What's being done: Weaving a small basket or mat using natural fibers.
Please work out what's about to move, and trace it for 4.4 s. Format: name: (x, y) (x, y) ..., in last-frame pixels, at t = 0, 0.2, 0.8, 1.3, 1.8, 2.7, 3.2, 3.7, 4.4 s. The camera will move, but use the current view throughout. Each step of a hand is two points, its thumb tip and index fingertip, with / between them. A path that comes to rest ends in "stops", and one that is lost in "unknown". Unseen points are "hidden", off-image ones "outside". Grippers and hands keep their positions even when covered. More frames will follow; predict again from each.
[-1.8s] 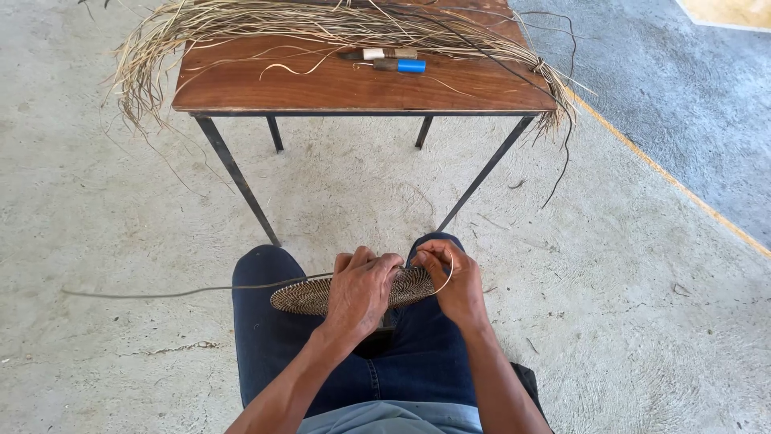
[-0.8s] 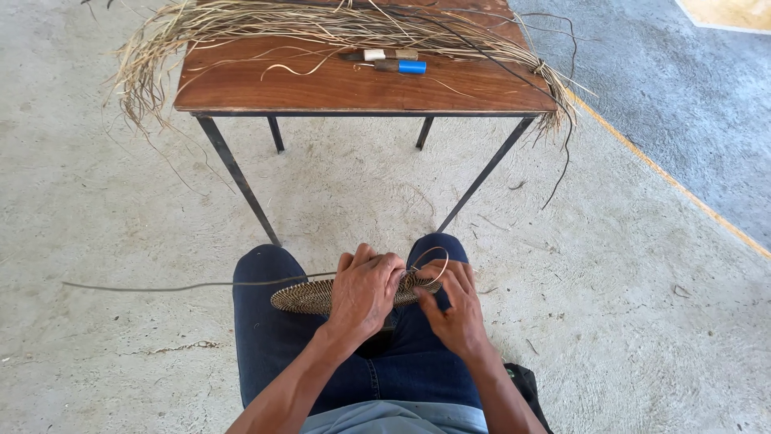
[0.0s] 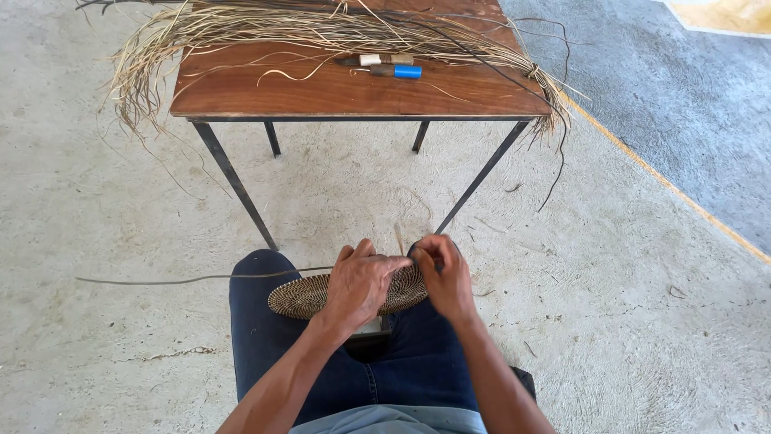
pale weaving strand: (402, 239) (401, 236) (443, 273) (438, 261) (436, 264) (430, 265) (429, 266) (430, 270) (424, 253)
left hand: (398, 273)/(408, 261) (397, 270)/(407, 258) (399, 267)/(401, 256) (398, 276)/(398, 268) (397, 278)/(397, 267) (401, 283)/(400, 269) (400, 284)/(399, 272) (399, 291)/(393, 288) (395, 286)/(401, 273)
right hand: (414, 257)/(413, 254) (406, 277)/(411, 267) (492, 255)/(492, 253) (418, 254)/(416, 248) (415, 259)/(412, 256) (408, 267)/(403, 275) (407, 268)/(399, 276) (413, 289)/(415, 283) (408, 295)/(412, 280)

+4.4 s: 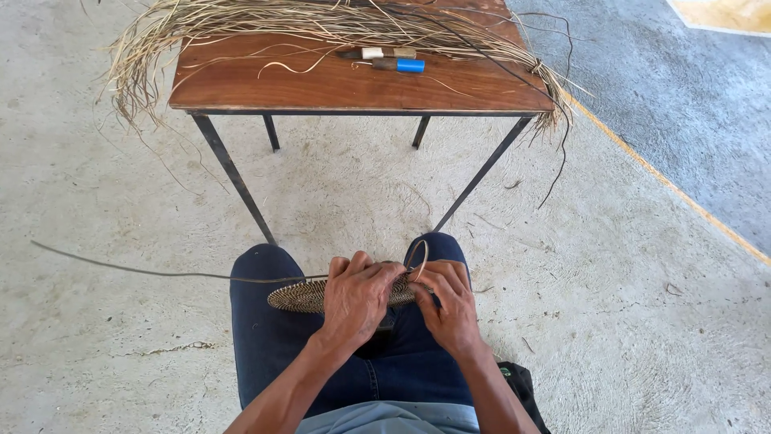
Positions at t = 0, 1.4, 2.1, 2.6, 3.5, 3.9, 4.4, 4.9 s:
pale weaving strand: (425, 247) (406, 256) (439, 279) (426, 253) (427, 250) (421, 247) (419, 239) (402, 247)
left hand: (396, 281)/(402, 267) (396, 265)/(404, 253) (395, 265)/(396, 259) (393, 267)/(391, 260) stops
right hand: (409, 290)/(413, 275) (420, 265)/(421, 261) (459, 252)/(461, 241) (411, 249)/(409, 243) (406, 256)/(401, 263) (405, 254)/(400, 267) (409, 269)/(414, 261) (404, 251)/(402, 249)

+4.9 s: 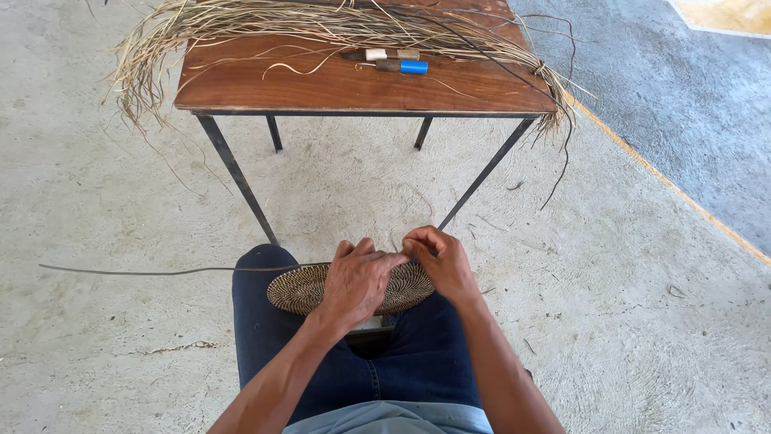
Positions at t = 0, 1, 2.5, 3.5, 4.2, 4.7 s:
oval woven fiber mat: (352, 288) (353, 285) (351, 294) (354, 309) (355, 307) (353, 301)
pale weaving strand: (402, 245) (413, 274) (418, 265) (425, 296) (423, 293) (424, 283)
left hand: (390, 269)/(402, 257) (392, 264)/(401, 253) (391, 283)/(388, 272) (370, 313)/(361, 309) (380, 310)/(356, 310) (375, 300)/(365, 288)
right hand: (405, 249)/(402, 247) (436, 285)/(434, 281) (405, 263)/(398, 269) (413, 311)/(404, 304) (412, 309)/(403, 303) (409, 300)/(402, 292)

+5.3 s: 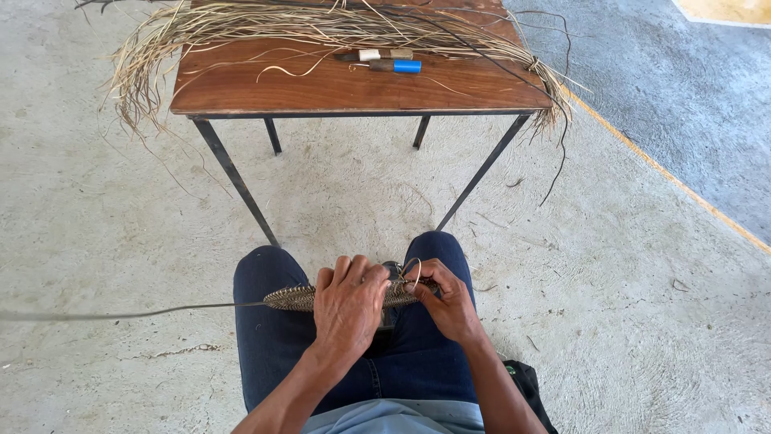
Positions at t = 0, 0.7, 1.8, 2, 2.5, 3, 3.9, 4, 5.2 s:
pale weaving strand: (418, 265) (403, 248) (409, 278) (408, 284) (423, 267) (420, 272) (409, 257) (408, 253) (407, 267)
left hand: (389, 285)/(384, 274) (386, 284)/(396, 269) (389, 275)/(398, 257) (389, 276)/(387, 269) stops
right hand: (408, 289)/(407, 281) (405, 258)/(407, 255) (434, 289)/(435, 281) (435, 256)/(437, 245) (407, 260)/(404, 254) (404, 264)/(402, 261) (397, 266)/(389, 261) (408, 263)/(417, 230) (405, 260)/(401, 248)

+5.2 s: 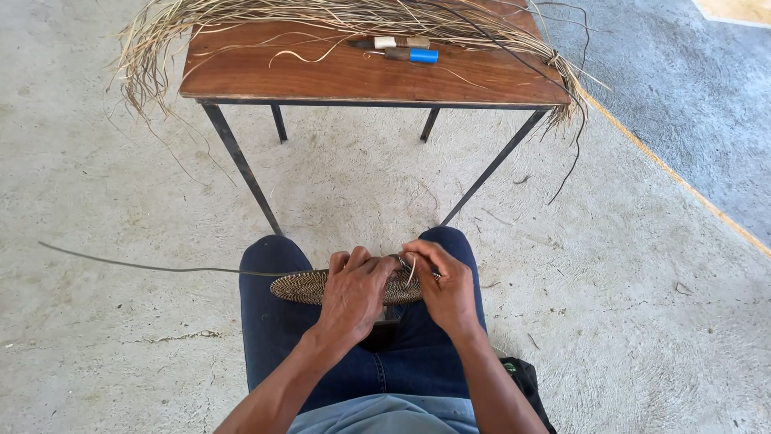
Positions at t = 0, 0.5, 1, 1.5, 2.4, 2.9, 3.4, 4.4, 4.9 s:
pale weaving strand: (413, 265) (416, 264) (416, 266) (413, 263) (413, 249) (393, 290) (393, 307) (401, 334) (400, 332)
left hand: (387, 278)/(396, 264) (392, 276)/(389, 268) (393, 276)/(388, 268) (394, 279)/(389, 271) (393, 267)/(390, 260) (389, 270)/(385, 265) (368, 280)/(357, 272) (366, 308)/(355, 290) (385, 295)/(383, 281)
right hand: (411, 258)/(408, 245) (409, 257)/(407, 251) (401, 264)/(398, 263) (401, 260)/(396, 269) (396, 282)/(400, 267) (386, 332)/(386, 325) (396, 286)/(400, 265) (410, 297)/(408, 284) (407, 295)/(407, 284)

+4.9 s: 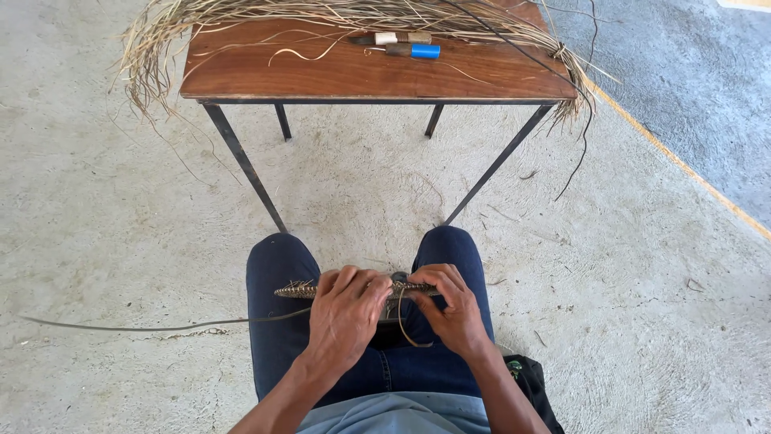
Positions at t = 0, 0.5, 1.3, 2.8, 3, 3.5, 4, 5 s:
pale weaving strand: (404, 330) (420, 243) (414, 257) (404, 268) (410, 259) (409, 265) stops
left hand: (389, 294)/(386, 279) (386, 263)/(381, 259) (391, 270)/(386, 267) (393, 264)/(385, 263) (389, 274)/(385, 268) stops
right hand: (411, 294)/(411, 282) (418, 252)/(440, 228) (409, 252)/(406, 243) (427, 265)/(424, 262) (425, 249)/(423, 242) (406, 258)/(406, 252) (402, 262)/(399, 258) (396, 267)/(395, 268)

